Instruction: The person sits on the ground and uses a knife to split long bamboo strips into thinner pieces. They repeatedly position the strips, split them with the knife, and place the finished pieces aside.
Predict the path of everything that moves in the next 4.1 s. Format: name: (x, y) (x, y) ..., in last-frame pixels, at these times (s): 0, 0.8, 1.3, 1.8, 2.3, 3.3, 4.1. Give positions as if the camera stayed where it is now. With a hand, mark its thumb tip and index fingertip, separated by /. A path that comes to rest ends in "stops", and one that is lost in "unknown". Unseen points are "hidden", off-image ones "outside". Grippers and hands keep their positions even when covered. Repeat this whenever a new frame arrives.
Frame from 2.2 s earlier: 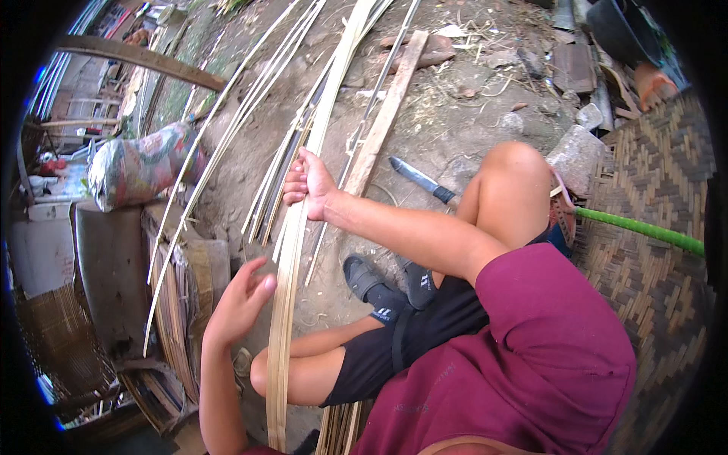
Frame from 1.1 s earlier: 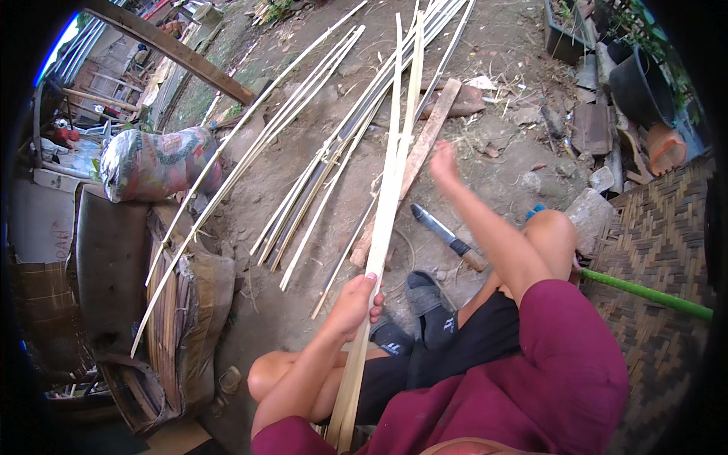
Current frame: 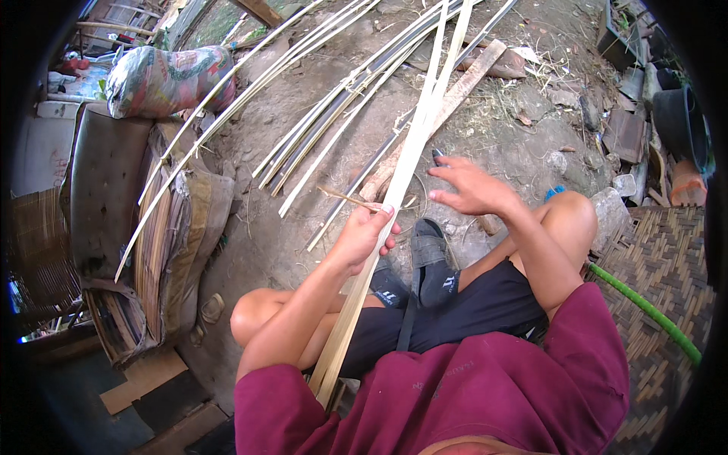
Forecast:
thin bamboo tying strand: (358, 201) (423, 194) (390, 213) (387, 212) (432, 186) (406, 205) (402, 211)
right hand: (432, 196)/(432, 173) (410, 190)/(407, 188) (410, 225)/(413, 222) (397, 220)/(392, 221) (441, 159)/(433, 172) (421, 208)/(423, 203) (420, 214)/(422, 214)

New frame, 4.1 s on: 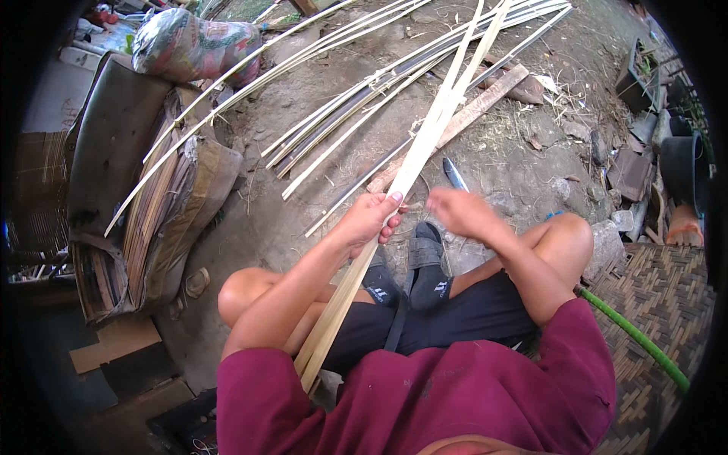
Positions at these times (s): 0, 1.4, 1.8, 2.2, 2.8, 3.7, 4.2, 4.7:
bundle of pale bamboo strips: (398, 191) (409, 196) (417, 191) (413, 193) (410, 195) (415, 214) stops
thin bamboo tying strand: (409, 206) (408, 205) (422, 194) (409, 202) (409, 202) (415, 210) (418, 210) (415, 204)
left hand: (402, 195)/(405, 212) (408, 210)/(408, 199) (423, 215)/(424, 218) (424, 217)/(426, 221) (413, 197)/(424, 214) (408, 224)/(416, 226) (414, 225)/(417, 224) (415, 220)/(417, 219)
right hand: (426, 211)/(428, 213) (420, 220)/(419, 214) (437, 184)/(436, 183) (421, 197)/(413, 204) (419, 210)/(419, 204) (430, 198)/(428, 194) (432, 197)/(430, 193) (428, 193)/(427, 188)

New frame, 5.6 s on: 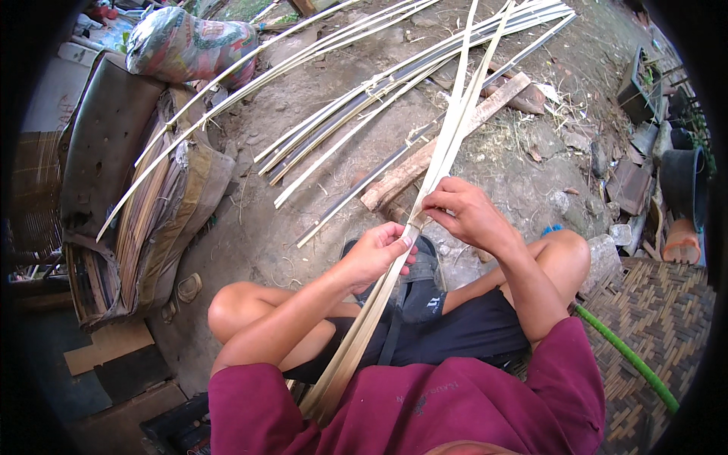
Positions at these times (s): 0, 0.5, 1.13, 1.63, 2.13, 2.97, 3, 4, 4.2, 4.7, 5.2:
bundle of pale bamboo strips: (415, 223) (417, 232) (422, 235) (422, 239) (331, 162) (199, 130) (196, 130) (189, 132) stops
thin bamboo tying strand: (416, 223) (415, 231) (418, 239) (418, 243) (331, 162) (195, 130) (193, 130) hidden hidden hidden hidden
dark-edged bamboo strip: (411, 141) (411, 141) (411, 141) (411, 141) (411, 141) (411, 141) (411, 141) (411, 141) (411, 141) (434, 124) (427, 134)
knife with dark grip: (482, 253) (482, 253) (482, 253) (482, 253) (482, 253) (482, 253) (482, 253) (482, 253) (482, 253) (482, 253) (465, 218)
left hand: (412, 239)/(415, 239) (416, 244)/(417, 246) (422, 247)/(422, 250) (423, 252)/(424, 253) (327, 179)/(322, 172) (190, 150)/(185, 134) (189, 148)/(184, 133) (245, 281)/(255, 274) (231, 249)/(246, 239) (320, 219)/(315, 210) (325, 231)/(321, 235)
right hand: (432, 215)/(430, 207) (426, 232)/(422, 226) (433, 237)/(429, 229) (427, 235)/(426, 228) (439, 207)/(435, 176) (436, 214)/(434, 193) (436, 213)/(434, 193) (569, 164)/(575, 145) (573, 191)/(573, 178) (473, 265)/(471, 256) (428, 316)/(441, 305)

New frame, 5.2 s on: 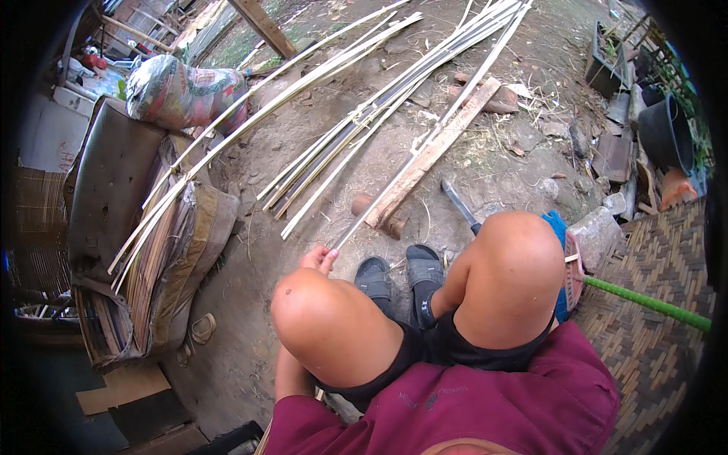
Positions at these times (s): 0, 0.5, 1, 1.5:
dark-edged bamboo strip: (419, 148) (408, 124) (437, 147) (441, 139)
knife with dark grip: (463, 209) (532, 245) (479, 181) (471, 193)
left hand: (337, 251)/(333, 256) (333, 228)/(325, 235) (355, 248)/(348, 253) (360, 254)/(352, 257)
right hand: (444, 301)/(455, 295) (503, 277)/(503, 274) (485, 210)/(490, 195) (467, 213)/(473, 205)

